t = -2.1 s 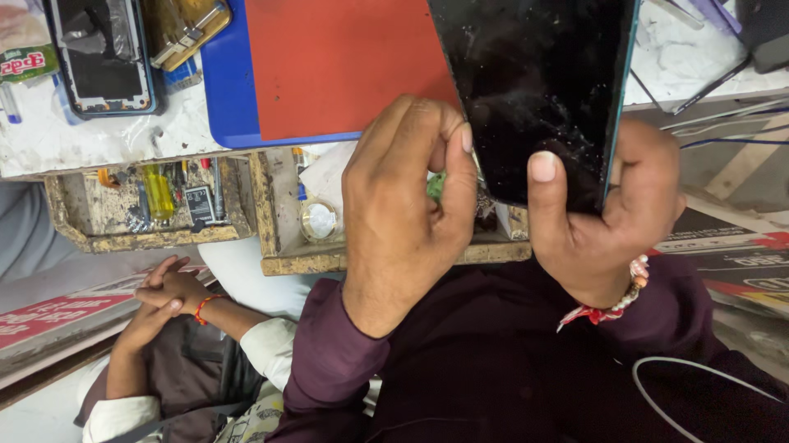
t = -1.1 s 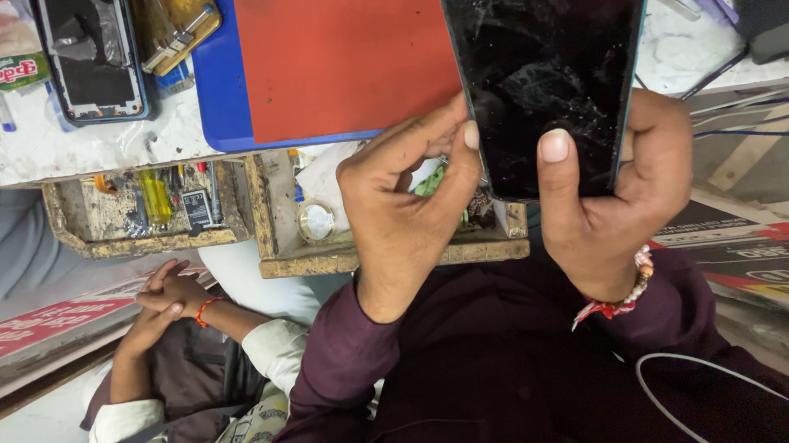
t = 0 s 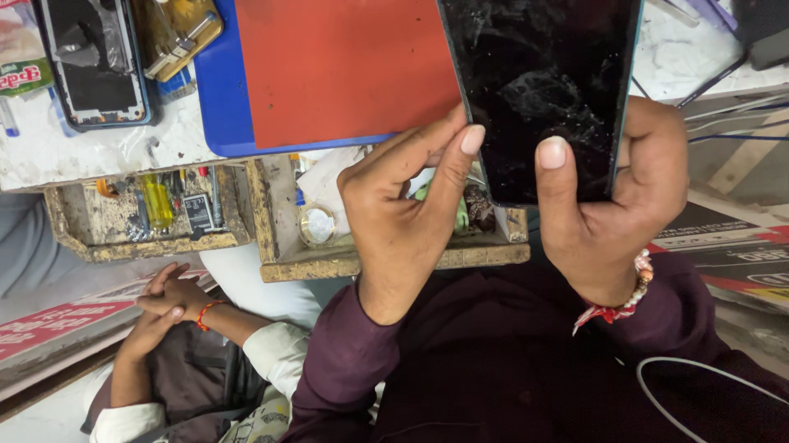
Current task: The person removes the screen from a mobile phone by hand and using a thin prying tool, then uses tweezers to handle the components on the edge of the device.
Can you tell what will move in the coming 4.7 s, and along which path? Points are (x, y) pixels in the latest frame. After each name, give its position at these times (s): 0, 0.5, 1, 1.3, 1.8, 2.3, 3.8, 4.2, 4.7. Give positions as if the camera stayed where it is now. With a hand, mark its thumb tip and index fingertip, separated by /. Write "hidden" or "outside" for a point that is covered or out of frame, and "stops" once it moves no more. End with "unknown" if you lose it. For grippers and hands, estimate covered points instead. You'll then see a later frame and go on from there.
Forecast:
teal smartphone with black screen: (542, 79) (529, 83) (522, 87) (529, 88) (518, 98) stops
left hand: (476, 139)/(468, 108) (468, 140)/(460, 139) (462, 155)/(449, 171) (415, 136)/(413, 163) (425, 67)/(422, 49) (443, 103)/(419, 51) (430, 82)/(423, 50) (440, 96)/(421, 58) (444, 123)/(421, 65)
right hand: (552, 143)/(595, 122) (539, 149)/(586, 132) (536, 152)/(580, 132) (542, 148)/(579, 128) (539, 161)/(573, 137) (537, 156)/(572, 139) stops

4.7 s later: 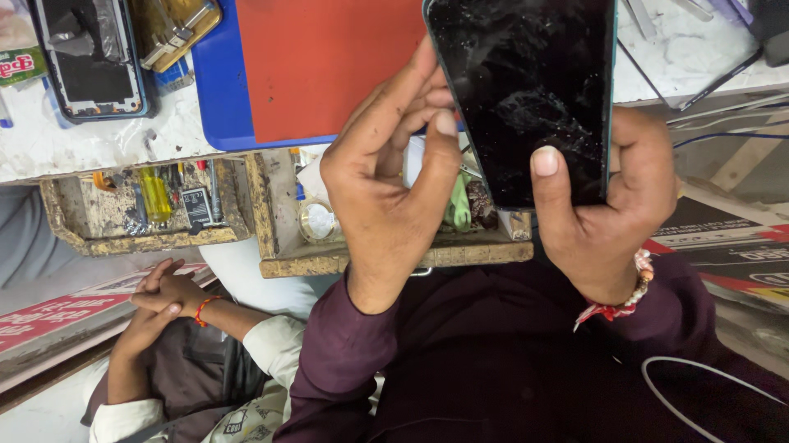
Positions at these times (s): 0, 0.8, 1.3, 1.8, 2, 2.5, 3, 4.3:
teal smartphone with black screen: (528, 89) (525, 91) (522, 93) (529, 90) (525, 91) (528, 88) (528, 88) (551, 95)
left hand: (449, 116)/(426, 55) (394, 87)/(406, 81) (426, 64)/(429, 51) (447, 78)/(431, 39) (443, 89)/(425, 41) (458, 115)/(419, 33) (460, 134)/(419, 49) (480, 148)/(454, 91)
right hand: (543, 148)/(585, 133) (542, 153)/(584, 131) (541, 154)/(583, 135) (545, 152)/(588, 133) (543, 154)/(590, 137) (545, 149)/(590, 130) (546, 147)/(588, 126) (567, 141)/(599, 119)

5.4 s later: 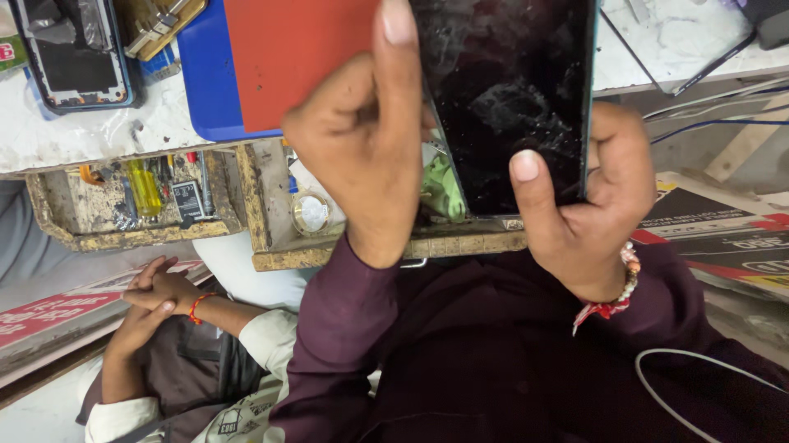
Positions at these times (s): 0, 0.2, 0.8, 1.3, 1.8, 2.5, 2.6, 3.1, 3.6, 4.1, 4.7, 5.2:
teal smartphone with black screen: (505, 91) (518, 89) (548, 70) (557, 68) (564, 65) (586, 63) (593, 65) (527, 71) (475, 95) (396, 124) (449, 176) (453, 176)
left hand: (398, 31)/(422, 122) (418, 39)/(424, 111) (481, 142)/(446, 71) (488, 156)/(475, 108) (491, 147)/(484, 102) (500, 156)/(493, 100) (496, 162)/(497, 107) (407, 141)/(414, 99) (324, 99)/(369, 54) (355, 98)/(361, 49) (453, 146)/(478, 109) (471, 144)/(469, 127)
right hand: (523, 156)/(559, 121) (537, 149)/(571, 118) (558, 118)/(597, 95) (562, 114)/(595, 90) (571, 110)/(607, 88) (585, 100)/(623, 81) (598, 93)/(631, 76) (592, 126)/(525, 107) (542, 115)/(516, 102) (572, 120)/(557, 128) (583, 38)/outside (508, 110)/(502, 101)

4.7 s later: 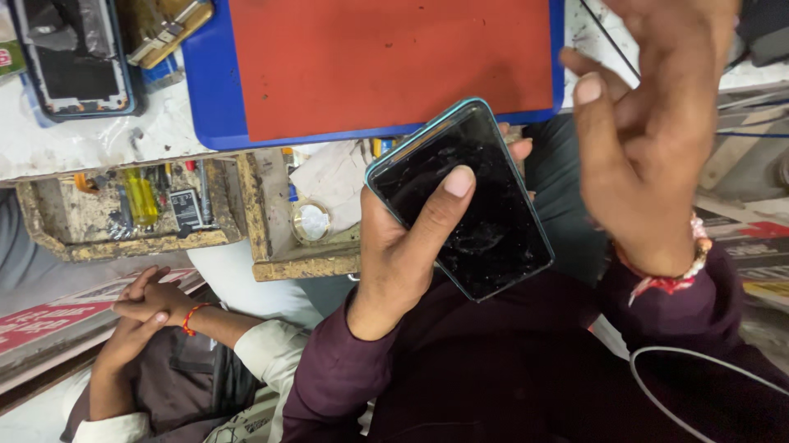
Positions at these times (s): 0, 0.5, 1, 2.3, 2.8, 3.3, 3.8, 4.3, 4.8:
teal smartphone with black screen: (460, 199) (462, 198) (458, 193) (465, 184) (467, 180) (465, 181) stops
left hand: (466, 172)/(488, 134) (481, 169)/(477, 150) (485, 167)/(481, 152) (499, 173)/(485, 147) (497, 167)/(484, 144) (493, 168)/(480, 142) stops
right hand: (591, 71)/(605, 25) (518, 136)/(510, 126) (517, 134)/(509, 123) (524, 118)/(518, 129) (512, 111)/(513, 121) (509, 114)/(510, 120) (502, 116)/(503, 118) (495, 119)/(495, 118) (509, 109)/(501, 119)

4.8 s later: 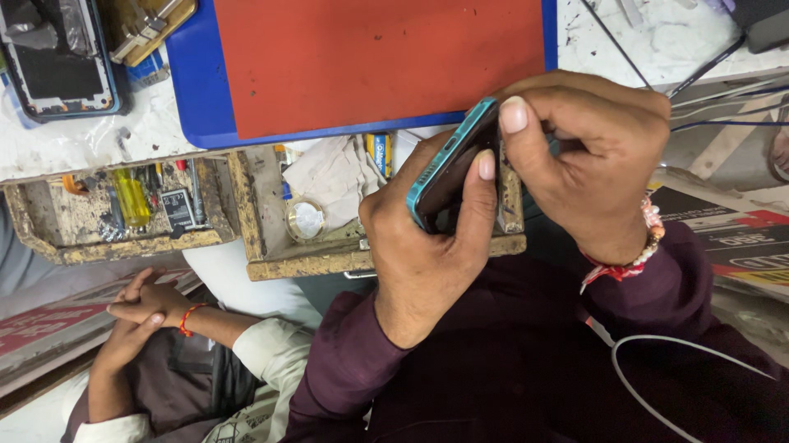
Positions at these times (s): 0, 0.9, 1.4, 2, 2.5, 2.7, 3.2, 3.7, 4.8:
right hand: (505, 97)/(497, 107) (484, 114)/(499, 107) (487, 118)/(497, 109) (488, 109)/(494, 108) (484, 115)/(494, 109) (479, 113)/(488, 108) (475, 117)/(485, 111) (499, 122)/(508, 113) (563, 91)/(570, 125)

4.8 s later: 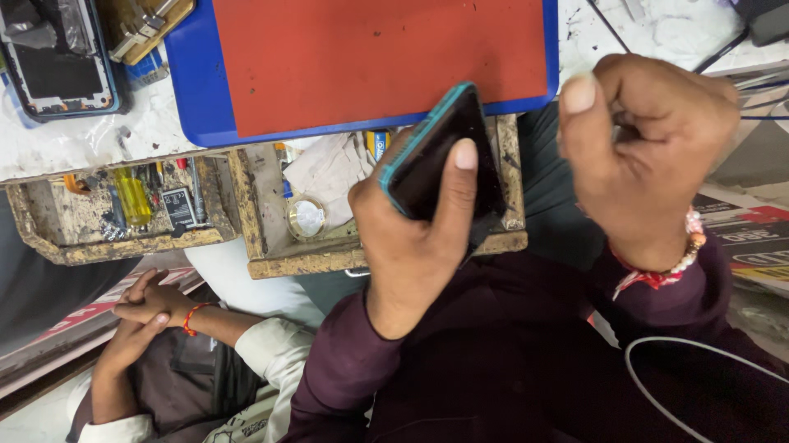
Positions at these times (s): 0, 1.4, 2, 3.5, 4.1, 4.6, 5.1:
teal smartphone with black screen: (444, 166) (417, 109) (421, 78) (414, 74) (410, 77) stops
metal tweezers: (634, 9) hidden (614, 0) (532, 29) (527, 29) (509, 27) (463, 25)
left hand: (469, 147)/(460, 125) (409, 153)/(387, 129) (410, 133)/(403, 143) (409, 137)/(323, 45) (405, 136)/(330, 59) (403, 135)/(330, 78) (401, 133)/(329, 81)

